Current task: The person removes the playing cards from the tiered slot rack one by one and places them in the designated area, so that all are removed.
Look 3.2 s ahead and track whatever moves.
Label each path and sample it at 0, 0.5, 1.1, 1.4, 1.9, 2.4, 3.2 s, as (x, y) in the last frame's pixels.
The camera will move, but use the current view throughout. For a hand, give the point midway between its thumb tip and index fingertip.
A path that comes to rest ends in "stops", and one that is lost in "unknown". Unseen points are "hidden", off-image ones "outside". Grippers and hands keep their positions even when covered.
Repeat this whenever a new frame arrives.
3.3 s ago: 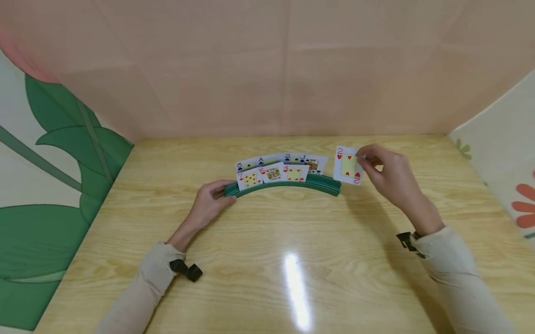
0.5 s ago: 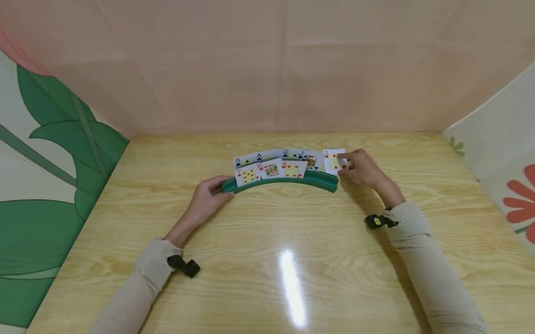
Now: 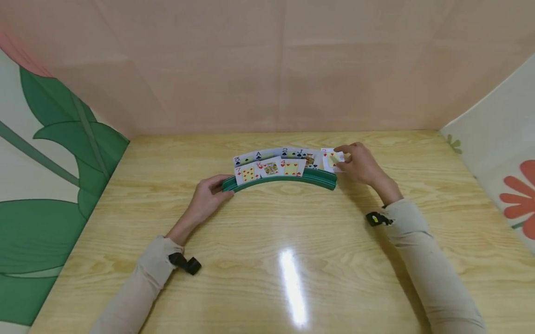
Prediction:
right hand: (347, 157) (346, 142) (330, 147) (317, 158) (308, 168) (309, 171) (316, 168)

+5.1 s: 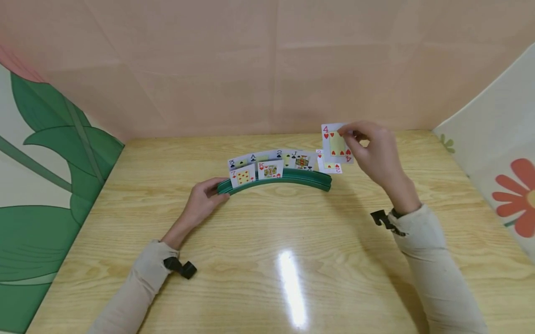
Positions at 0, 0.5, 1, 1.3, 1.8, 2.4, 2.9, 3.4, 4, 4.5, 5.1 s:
four of hearts playing card: (337, 143) (346, 138) (350, 140) (352, 140) (353, 148) (356, 159) stops
right hand: (353, 133) (358, 132) (360, 136) (363, 138) (366, 145) (365, 158) (365, 161) (363, 161) (363, 156) (354, 147) (335, 137)

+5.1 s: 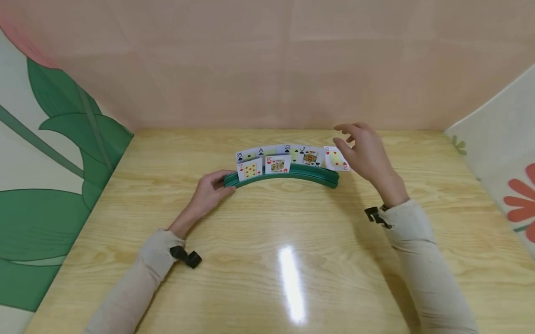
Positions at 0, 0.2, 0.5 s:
right hand: (344, 134) (333, 133) (315, 135)

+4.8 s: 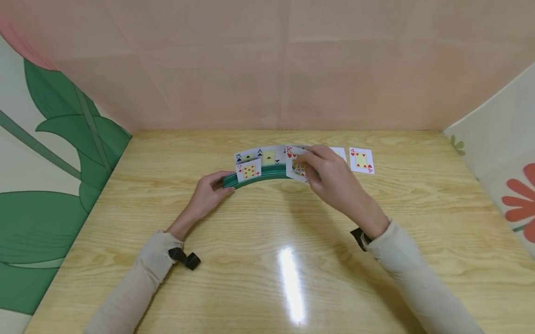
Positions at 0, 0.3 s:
king of hearts playing card: (299, 164) (312, 160)
right hand: (311, 164) (324, 160)

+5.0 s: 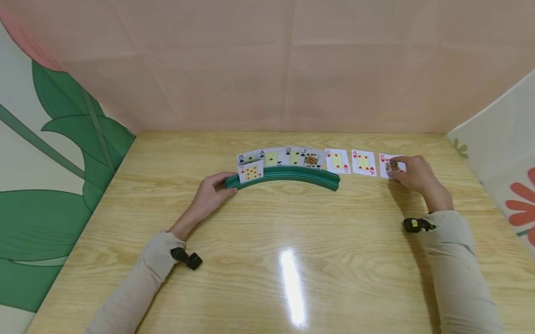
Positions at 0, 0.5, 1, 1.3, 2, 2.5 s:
king of hearts playing card: (393, 166) (392, 166) (393, 166) (393, 166) (383, 158) hidden
right hand: (401, 165) (401, 166) (401, 162) (399, 159) (380, 152) (362, 148)

